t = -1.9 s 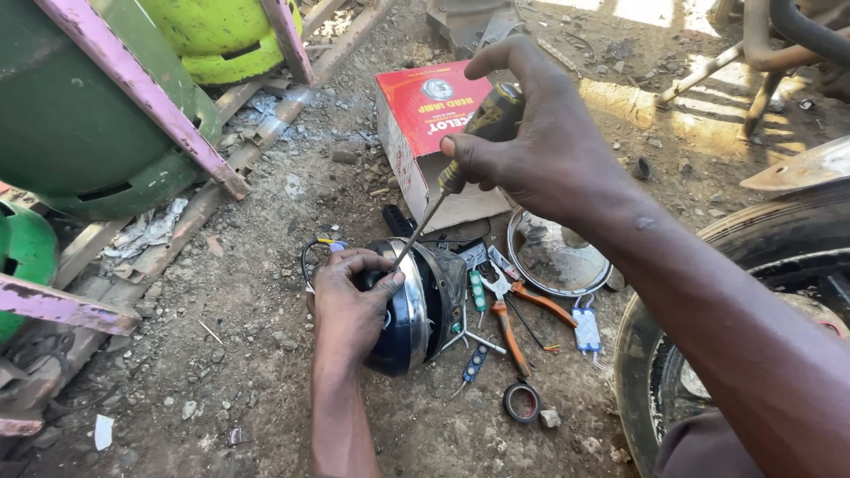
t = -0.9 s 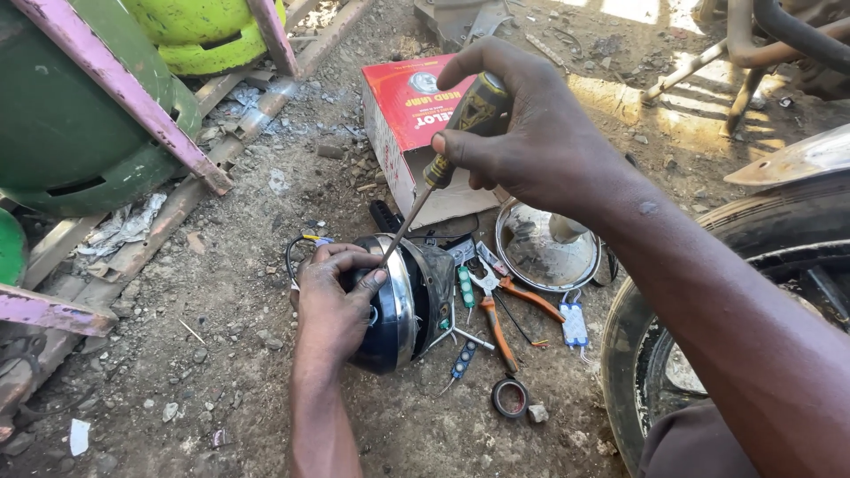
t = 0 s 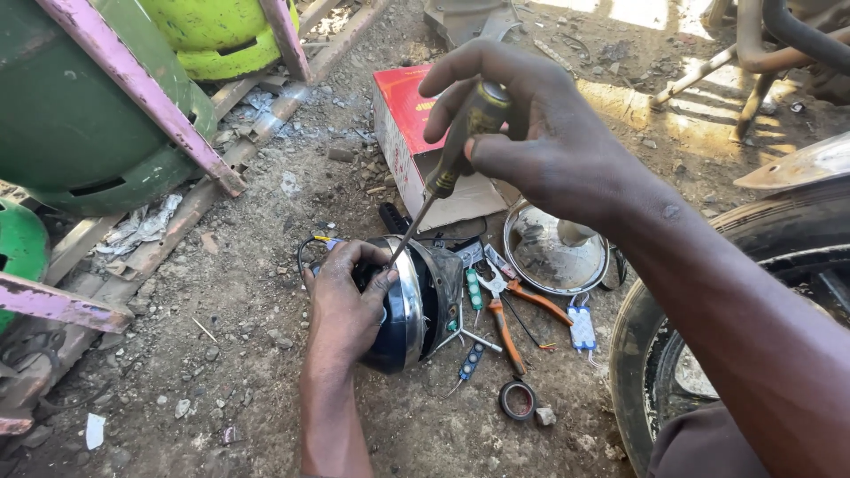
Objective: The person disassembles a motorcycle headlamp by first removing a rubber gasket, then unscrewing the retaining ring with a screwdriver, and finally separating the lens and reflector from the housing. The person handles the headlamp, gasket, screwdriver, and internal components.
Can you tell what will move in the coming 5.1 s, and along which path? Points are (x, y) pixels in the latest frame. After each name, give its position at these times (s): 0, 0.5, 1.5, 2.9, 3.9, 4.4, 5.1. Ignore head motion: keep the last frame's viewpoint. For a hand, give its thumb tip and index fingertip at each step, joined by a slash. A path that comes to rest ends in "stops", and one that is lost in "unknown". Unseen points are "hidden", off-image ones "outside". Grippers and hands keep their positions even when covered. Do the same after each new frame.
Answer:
black headlamp with chrome rim: (392, 308) (388, 305) (370, 302) (377, 309) (382, 310) (386, 297) (360, 296)
screwdriver with black and yellow handle: (445, 175) (455, 158) (461, 133) (460, 147) (469, 170) (473, 167) (476, 175)
left hand: (394, 275)/(389, 265) (368, 256)/(364, 244) (471, 311)/(460, 307) (321, 293)/(308, 320) (368, 354)/(313, 295) (377, 350)/(317, 273) (308, 312)/(279, 320)
right hand: (465, 145)/(428, 100) (469, 95)/(483, 87) (527, 85)/(534, 94) (523, 91)/(529, 98) (505, 109)/(527, 109) (511, 109)/(536, 109) (496, 118)/(511, 118)

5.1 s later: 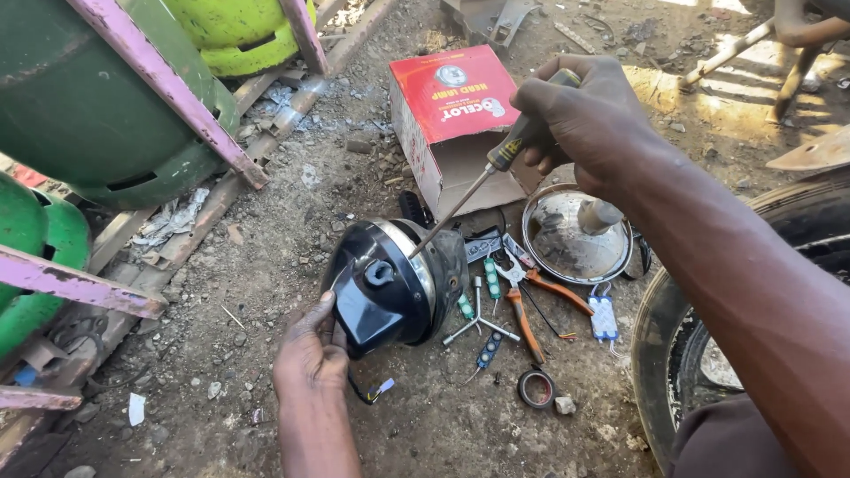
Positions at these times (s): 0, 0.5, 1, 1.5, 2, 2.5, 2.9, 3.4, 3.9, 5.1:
black headlamp with chrome rim: (380, 285) (371, 281) (371, 280) (370, 280) (372, 279) (351, 270) (336, 277) (327, 276) (327, 279) (343, 305)
screwdriver with black and yellow handle: (494, 163) (480, 159) (473, 156) (474, 156) (464, 151) (405, 195) (419, 186) (410, 214) (401, 202) (420, 207)
left hand: (330, 301)/(303, 309) (319, 299)/(309, 304) (316, 306)/(311, 304) (315, 305)/(312, 300) (321, 300)/(312, 296) (334, 295)/(321, 291) (318, 302)/(294, 302) (305, 299)/(275, 299) (295, 296)/(272, 313) (287, 293)/(273, 298)
right hand: (514, 105)/(529, 104) (502, 107)/(513, 107) (499, 101)/(507, 102) (497, 96)/(506, 98) (469, 107)/(491, 104) (373, 195)/(403, 175) (401, 161)/(425, 161) (402, 164)/(431, 175) (391, 159)/(423, 163) (409, 164)/(446, 172)

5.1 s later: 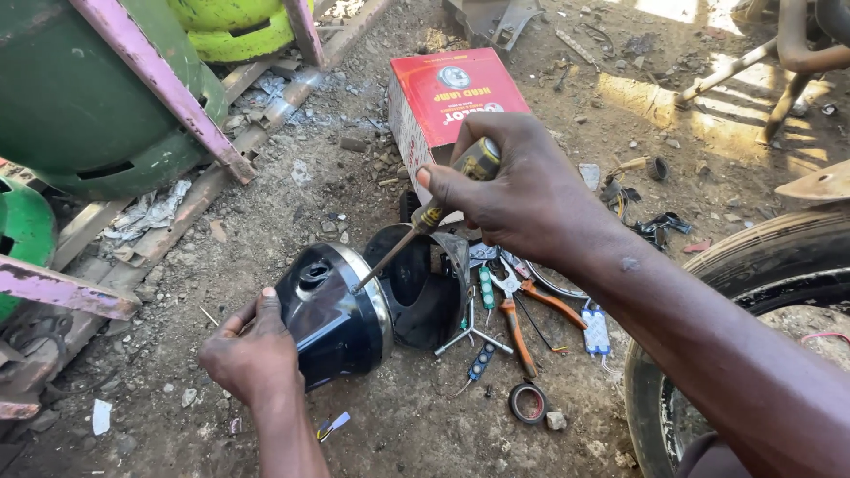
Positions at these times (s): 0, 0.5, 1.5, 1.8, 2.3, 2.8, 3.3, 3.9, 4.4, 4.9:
screwdriver with black and yellow handle: (426, 218) (416, 229) (424, 235) (412, 230) (418, 227) (425, 223) (422, 226) (435, 221) stops
right hand: (416, 172)/(456, 182) (407, 191)/(442, 198) (416, 160)/(471, 196) (419, 213)/(417, 190) (427, 187)/(432, 185) (444, 191)/(429, 177) (469, 216)/(416, 161) (450, 156)/(456, 165) (462, 192)/(441, 153) (444, 156)/(464, 176)

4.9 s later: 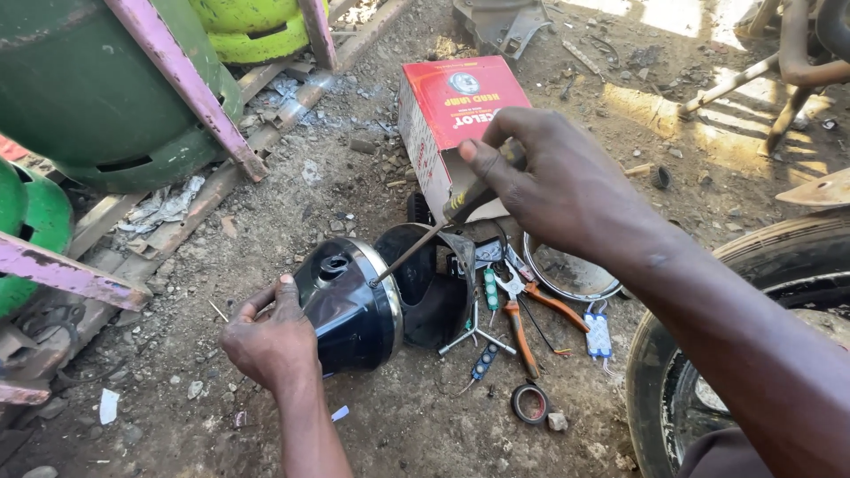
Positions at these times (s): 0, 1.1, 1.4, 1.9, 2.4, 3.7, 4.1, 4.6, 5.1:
screwdriver with black and yellow handle: (450, 214) (444, 216) (444, 216) (462, 221) (456, 218) (463, 215) (463, 214) (457, 215) (480, 266)
right hand: (459, 155)/(477, 176) (461, 184)/(454, 123) (484, 191)/(452, 162) (462, 153)/(480, 162) (480, 176)/(470, 158) (472, 154)/(487, 167) (482, 159)/(488, 163) (494, 168)/(484, 160) (539, 263)/(520, 259)

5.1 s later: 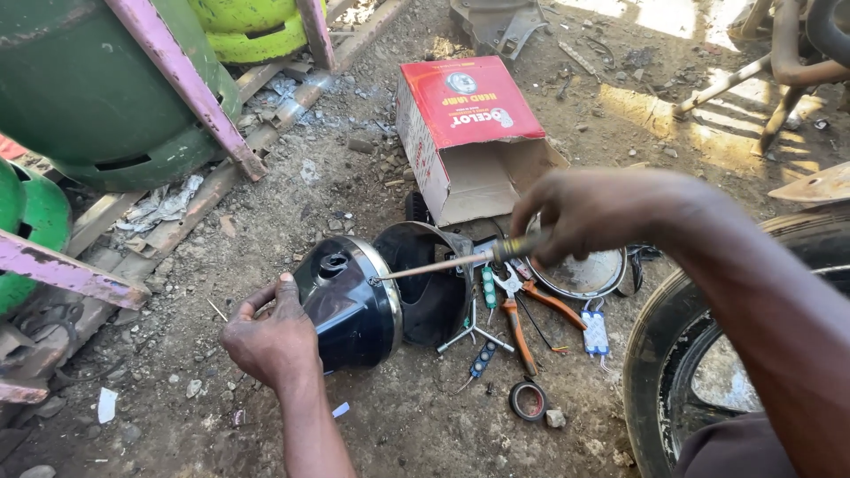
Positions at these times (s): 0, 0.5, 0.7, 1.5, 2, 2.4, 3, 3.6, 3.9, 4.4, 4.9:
black headlamp with chrome rim: (344, 304) (334, 305) (350, 305) (362, 299) (363, 295) (362, 300) (354, 298) (402, 287) (412, 302) (409, 309) (411, 318)
screwdriver with black and yellow handle: (478, 258) (460, 347) (420, 403) stops
left hand: (288, 281)/(281, 290) (274, 293)/(269, 300) (285, 287)/(279, 293) (306, 272)/(300, 276) (299, 274)/(290, 281) (302, 274)/(294, 282) (281, 278)/(267, 286) (306, 265)/(297, 277) (315, 270)/(305, 284) (315, 296)/(312, 303) (311, 285)/(346, 279)
right hand: (536, 259)/(518, 255) (486, 362)/(486, 333) (391, 284)/(418, 290) (411, 274)/(396, 286) (397, 279)/(423, 279) (413, 302)/(396, 292) (409, 255)/(400, 252) (439, 165)/(428, 205) (436, 165)/(420, 209) (428, 172)/(472, 212) (433, 159)/(473, 206)

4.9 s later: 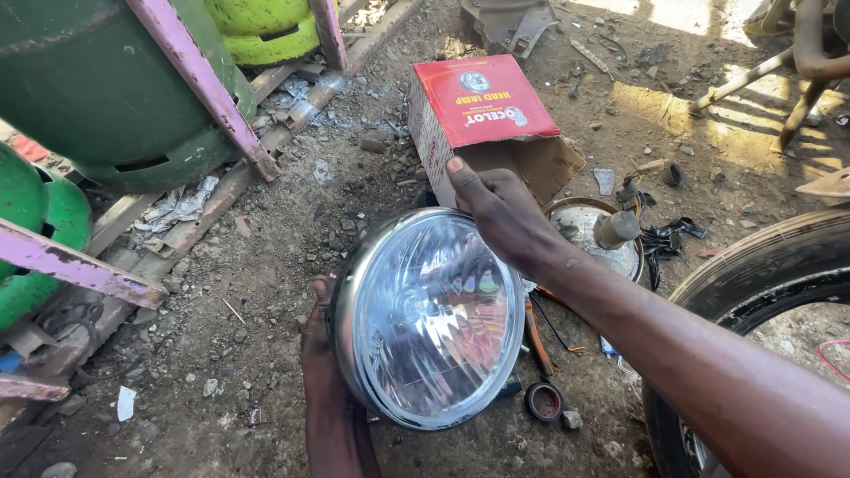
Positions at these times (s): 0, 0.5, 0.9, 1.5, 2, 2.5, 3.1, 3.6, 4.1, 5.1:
black headlamp with chrome rim: (426, 317) (399, 287) (397, 280) (397, 309) (420, 280) (429, 306) (427, 296) (412, 270) (400, 290) (402, 292)
left hand: (326, 284)/(360, 279) (296, 275)/(301, 285) (289, 289)/(302, 295) (330, 295)/(329, 334) (341, 293)/(307, 260) (333, 300)/(331, 300) (334, 284)/(338, 275) (338, 267)/(330, 268) (344, 267)/(327, 268) (342, 285)/(332, 266)
right hand: (448, 157)/(489, 204) (450, 177)/(430, 215) (464, 177)/(417, 215) (397, 187)/(433, 218) (447, 186)/(459, 201) (441, 184)/(478, 214) (456, 171)/(483, 199) (431, 177)/(429, 188) (448, 262)/(404, 259) (444, 302)/(413, 243)

